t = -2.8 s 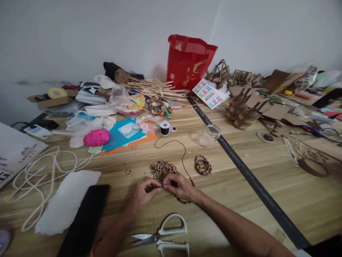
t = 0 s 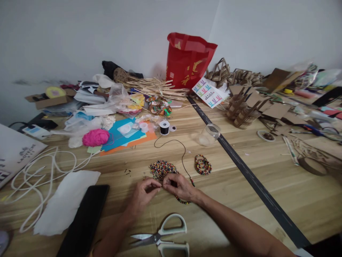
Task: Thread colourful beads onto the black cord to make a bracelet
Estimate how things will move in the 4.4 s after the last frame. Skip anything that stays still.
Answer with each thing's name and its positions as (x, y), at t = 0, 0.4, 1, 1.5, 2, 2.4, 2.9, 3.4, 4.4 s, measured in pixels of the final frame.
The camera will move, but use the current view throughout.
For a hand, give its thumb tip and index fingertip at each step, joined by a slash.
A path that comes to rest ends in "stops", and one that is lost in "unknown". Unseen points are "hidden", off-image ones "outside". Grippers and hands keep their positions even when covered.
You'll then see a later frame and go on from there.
black cord strung with colourful beads: (184, 202) (185, 202) (184, 203) (185, 203) (185, 201) (183, 200) (184, 201) (180, 201) (181, 195)
left hand: (159, 189)/(161, 188) (159, 189)/(161, 188) (161, 190)/(161, 190) (162, 189)/(161, 192) (161, 189)/(159, 192) (160, 190)/(159, 192) (160, 190)/(158, 194) (159, 190)/(158, 193) (150, 179)/(152, 180)
right hand: (164, 187)/(165, 190) (164, 188)/(164, 190) (162, 193)/(165, 191) (163, 193)/(164, 191) (164, 188)/(167, 190) (172, 177)/(170, 179) (191, 157)/(193, 164) (158, 196)/(163, 192) (162, 182)/(166, 185)

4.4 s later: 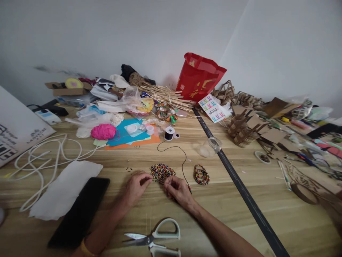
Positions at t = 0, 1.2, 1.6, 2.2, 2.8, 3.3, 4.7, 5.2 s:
left hand: (151, 179)/(153, 180) (152, 179)/(155, 180) (151, 180)/(155, 181) (154, 179)/(155, 182) (153, 180)/(155, 182) (154, 178)/(157, 179) (149, 175)/(155, 172) (151, 172)/(155, 167)
right hand: (163, 184)/(166, 187) (169, 178)/(170, 181) stops

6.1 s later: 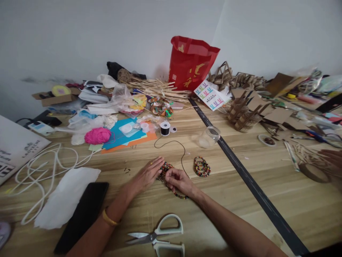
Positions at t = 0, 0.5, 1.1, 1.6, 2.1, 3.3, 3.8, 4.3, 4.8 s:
left hand: (161, 171)/(167, 162) (161, 178)/(166, 166) (157, 173)/(161, 162) (158, 193)/(154, 170) unknown

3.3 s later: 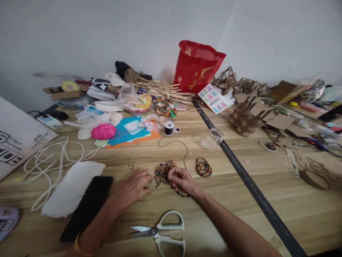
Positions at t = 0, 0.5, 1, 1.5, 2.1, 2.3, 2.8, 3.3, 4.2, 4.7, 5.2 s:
left hand: (150, 186)/(152, 184) (153, 182)/(154, 187) (154, 181)/(156, 185) (158, 183)/(160, 186) (159, 182)/(160, 186) (158, 182)/(160, 185) (157, 185)/(160, 184) (159, 186)/(161, 185) stops
right hand: (168, 177)/(169, 179) (167, 178)/(169, 180) (167, 177)/(169, 180) (167, 177)/(170, 179) (168, 177)/(170, 179) (167, 177)/(169, 179) (165, 182)/(168, 183) (164, 186)/(168, 187) stops

